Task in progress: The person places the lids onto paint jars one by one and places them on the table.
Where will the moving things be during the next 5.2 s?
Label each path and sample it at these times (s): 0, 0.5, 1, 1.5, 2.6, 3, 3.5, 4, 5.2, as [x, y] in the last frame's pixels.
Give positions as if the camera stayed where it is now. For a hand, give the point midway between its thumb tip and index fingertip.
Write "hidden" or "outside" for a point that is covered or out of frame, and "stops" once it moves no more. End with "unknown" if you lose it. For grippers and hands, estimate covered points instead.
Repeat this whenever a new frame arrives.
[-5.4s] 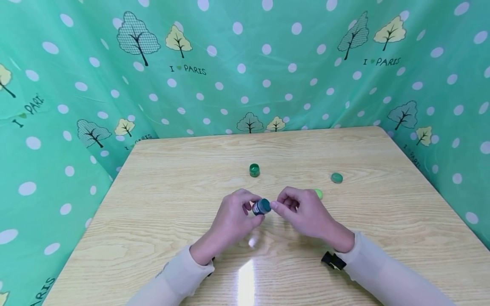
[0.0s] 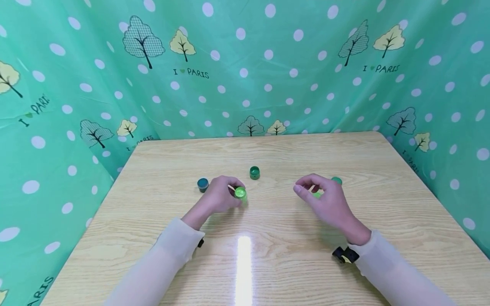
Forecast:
light green paint jar: [240, 193] [241, 195] [240, 195] [243, 198] [246, 199] [247, 201] [248, 202] [249, 202] [254, 207]
light green lid: [317, 196] [317, 196] [317, 196] [317, 196] [314, 196] [311, 193] [301, 190] [289, 188] [275, 196]
left hand: [240, 199] [240, 200] [238, 200] [242, 202] [245, 204] [246, 205] [247, 207] [247, 207] [253, 211]
right hand: [294, 188] [304, 183] [311, 187] [313, 193] [313, 198] [310, 195] [300, 192] [289, 191] [274, 200]

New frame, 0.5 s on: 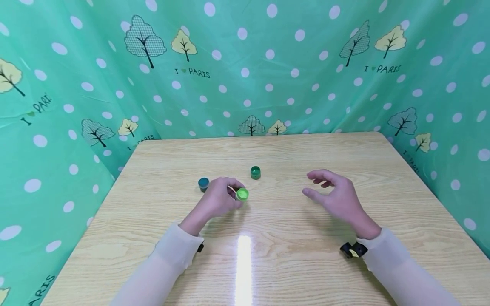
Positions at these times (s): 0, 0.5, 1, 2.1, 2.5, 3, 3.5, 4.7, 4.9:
light green paint jar: [242, 195] [241, 195] [244, 197] [247, 199] [248, 200] [249, 201] [250, 202] [255, 207] [257, 208]
light green lid: [316, 197] [316, 197] [316, 197] [315, 196] [312, 193] [302, 190] [291, 188] [277, 195] [275, 199]
left hand: [241, 200] [239, 199] [243, 202] [246, 204] [247, 205] [248, 206] [248, 207] [254, 211] [255, 212]
right hand: [305, 183] [312, 187] [314, 193] [314, 198] [311, 195] [301, 192] [290, 191] [276, 200] [273, 203]

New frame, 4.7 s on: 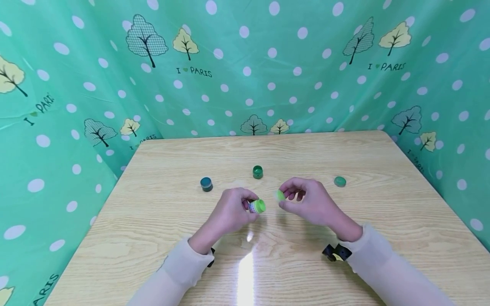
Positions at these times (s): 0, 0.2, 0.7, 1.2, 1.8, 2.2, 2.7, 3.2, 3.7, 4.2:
light green lid: [279, 196] [277, 199] [273, 205] [271, 208] stops
left hand: [256, 211] [257, 212] [260, 215] [261, 216] stops
right hand: [278, 199] [275, 203] [271, 210] [269, 212] [268, 214] stops

